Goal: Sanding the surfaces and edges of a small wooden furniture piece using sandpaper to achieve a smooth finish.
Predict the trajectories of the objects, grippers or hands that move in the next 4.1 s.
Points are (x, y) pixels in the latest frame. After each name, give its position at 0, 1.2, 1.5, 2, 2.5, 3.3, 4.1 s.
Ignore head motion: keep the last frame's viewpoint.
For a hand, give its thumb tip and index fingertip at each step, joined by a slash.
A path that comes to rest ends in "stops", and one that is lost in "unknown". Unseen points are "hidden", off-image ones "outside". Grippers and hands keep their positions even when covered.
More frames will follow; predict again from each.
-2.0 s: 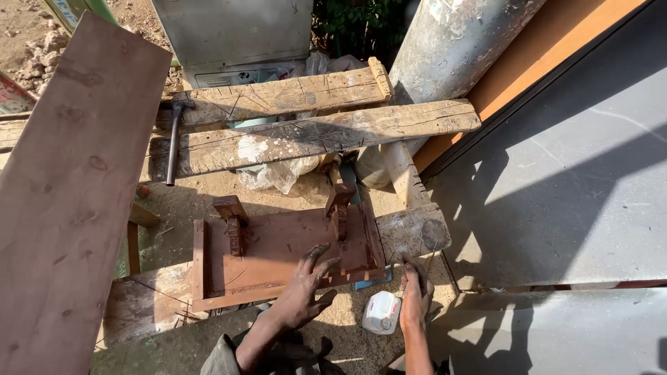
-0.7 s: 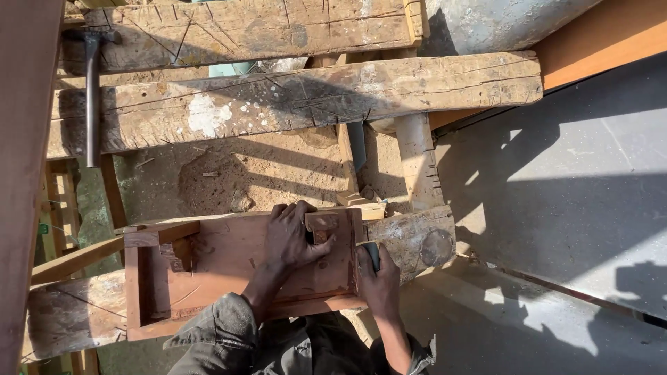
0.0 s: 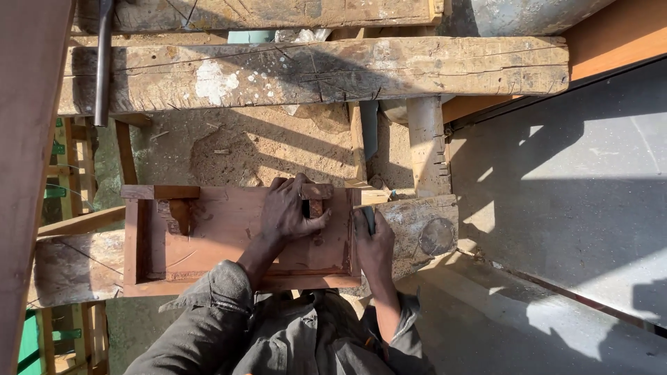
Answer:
sandpaper block: (365, 219) (369, 231) (371, 217) (366, 250) (364, 247) (370, 274) (325, 297)
left hand: (330, 218)/(308, 190) (334, 217)/(313, 190) (333, 220)/(314, 196) (336, 216)/(313, 188) (334, 222)/(311, 191) (333, 214)/(307, 190) (327, 213)/(303, 173)
right hand: (358, 211)/(358, 230) (362, 224)/(360, 221) (360, 209)/(358, 225) (360, 240)/(355, 251) (358, 238)/(354, 248) (361, 266)/(362, 283) (319, 288)/(320, 282)

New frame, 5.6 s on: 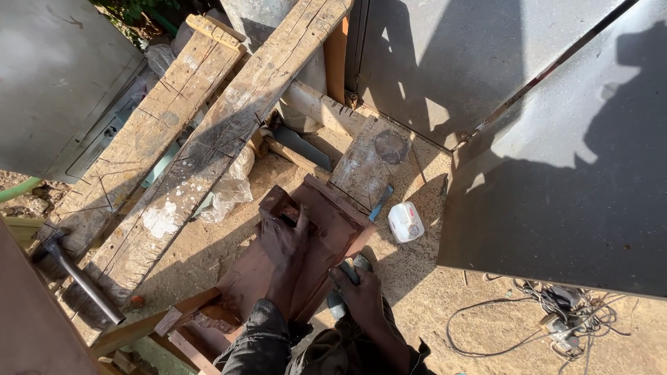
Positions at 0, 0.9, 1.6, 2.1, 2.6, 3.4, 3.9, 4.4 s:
sandpaper block: (346, 274) (376, 230) hidden hidden (280, 253) (314, 315) (343, 290) (354, 255)
small brown wooden furniture piece: (271, 279) (270, 282) (287, 295) (228, 322) (255, 293) (272, 304) (284, 287) (288, 267)
left hand: (305, 207)/(259, 207) (305, 204)/(272, 210) (334, 219)/(313, 205) unknown
right hand: (333, 270)/(353, 291) (362, 226)/(366, 252) unknown

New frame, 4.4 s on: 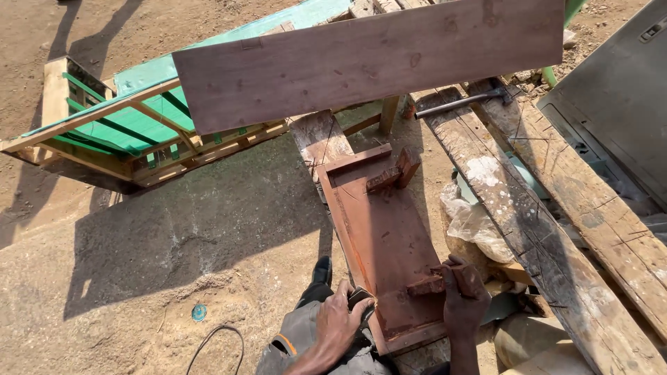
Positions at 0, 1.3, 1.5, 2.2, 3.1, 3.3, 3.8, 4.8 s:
sandpaper block: (361, 305) (348, 265) (326, 195) (327, 176) (325, 201) (322, 176) (326, 194) (319, 166)
left hand: (372, 298)/(352, 297) (357, 255)/(342, 261) (333, 186)/(318, 197) (333, 166)/(318, 176) (327, 191)/(315, 207) (325, 165)/(314, 179) (327, 180)/(317, 194) (321, 156)/(312, 168)
right hand: (445, 268)/(452, 258) (446, 264)/(445, 267) stops

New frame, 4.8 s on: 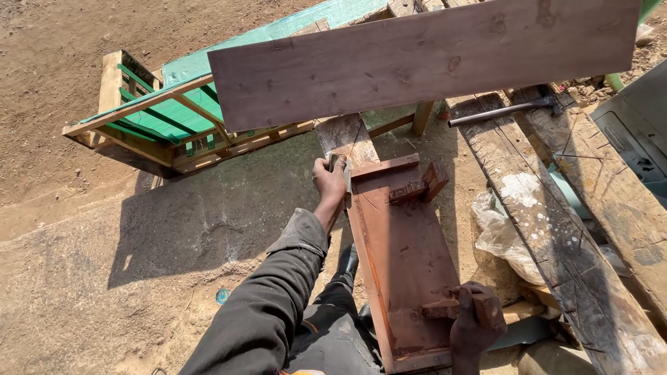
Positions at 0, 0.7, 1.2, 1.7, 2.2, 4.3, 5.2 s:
sandpaper block: (339, 167) (340, 187) (341, 175) (353, 237) (359, 248) (278, 142) (343, 162)
small brown wooden furniture piece: (404, 260) (407, 263) (408, 261) (402, 261) (403, 265) (373, 213) (400, 224)
left hand: (342, 156)/(332, 168) (344, 172)/(332, 185) (343, 161)/(332, 173) (358, 226)/(345, 237) (364, 238)/(352, 249) (284, 141)/(284, 144) (352, 161)/(329, 151)
right hand: (467, 287)/(464, 291) (465, 287)/(464, 291) (466, 288)/(460, 299) (461, 286)/(460, 290) (459, 286)/(457, 288) (456, 265)/(497, 295) (396, 192)/(432, 195)

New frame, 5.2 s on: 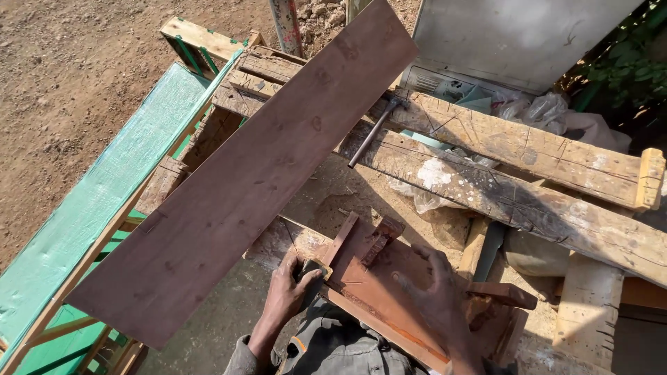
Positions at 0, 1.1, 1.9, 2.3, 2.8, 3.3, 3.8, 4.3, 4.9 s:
sandpaper block: (314, 275) (336, 239) (351, 216) (330, 243) (324, 255) (341, 227) (348, 221) (312, 268) (319, 270)
small brown wooden furniture piece: (419, 297) (415, 283) (410, 272) (411, 277) (408, 282) (406, 286) (412, 283) (418, 282) (424, 287)
left hand: (320, 268)/(294, 277) (330, 237)/(322, 241) (355, 210)/(346, 215) (333, 237)/(327, 240) (333, 251)/(313, 255) (347, 223)/(336, 217) (355, 211)/(341, 213) (314, 263)/(310, 267) (323, 265)/(305, 272)
right hand: (395, 276)/(413, 247) (370, 221)/(378, 223) (371, 220)/(380, 219) (370, 221)/(380, 221) (368, 222)/(378, 224) (368, 222)/(370, 223) (370, 219)/(373, 226) (372, 221)/(380, 221) (373, 223)/(383, 223)

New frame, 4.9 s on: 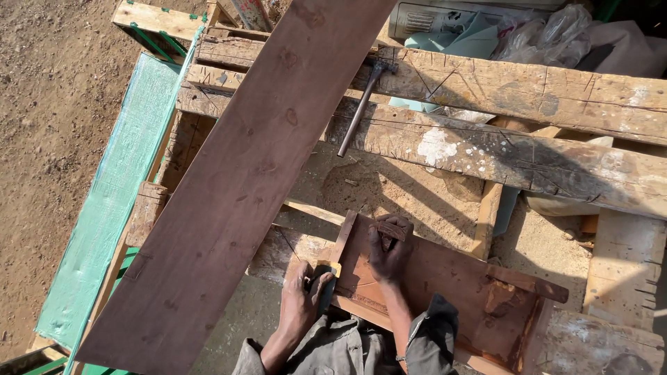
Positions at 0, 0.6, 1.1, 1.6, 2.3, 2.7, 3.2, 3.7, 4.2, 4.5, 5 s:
sandpaper block: (325, 280) (346, 227) (339, 257) (322, 281) (322, 273) (341, 232) (342, 250) (323, 282) (326, 285) (349, 228) (328, 274)
small brown wooden furniture piece: (440, 294) (433, 295) (433, 296) (423, 288) (423, 287) (421, 289) (427, 295) (434, 300) (441, 303) (440, 309) (446, 305)
left hand: (328, 274)/(311, 284) (352, 219)/(336, 227) (345, 252)/(326, 255) (324, 277)/(307, 287) (326, 266)/(308, 276) (345, 228)/(328, 234) (349, 252)/(330, 253) (327, 282)/(307, 289) (329, 284)/(311, 294) (353, 226)/(337, 231) (330, 272)/(310, 286)
right hand: (374, 228)/(385, 224) (372, 226)/(377, 231) (371, 225)/(378, 227) (370, 228)/(379, 225) (368, 227)/(379, 227) (367, 227)/(371, 229) (370, 227)/(373, 229) (371, 229)/(377, 233) (371, 231)/(378, 236) (375, 227)/(385, 227) (373, 236)/(384, 229)

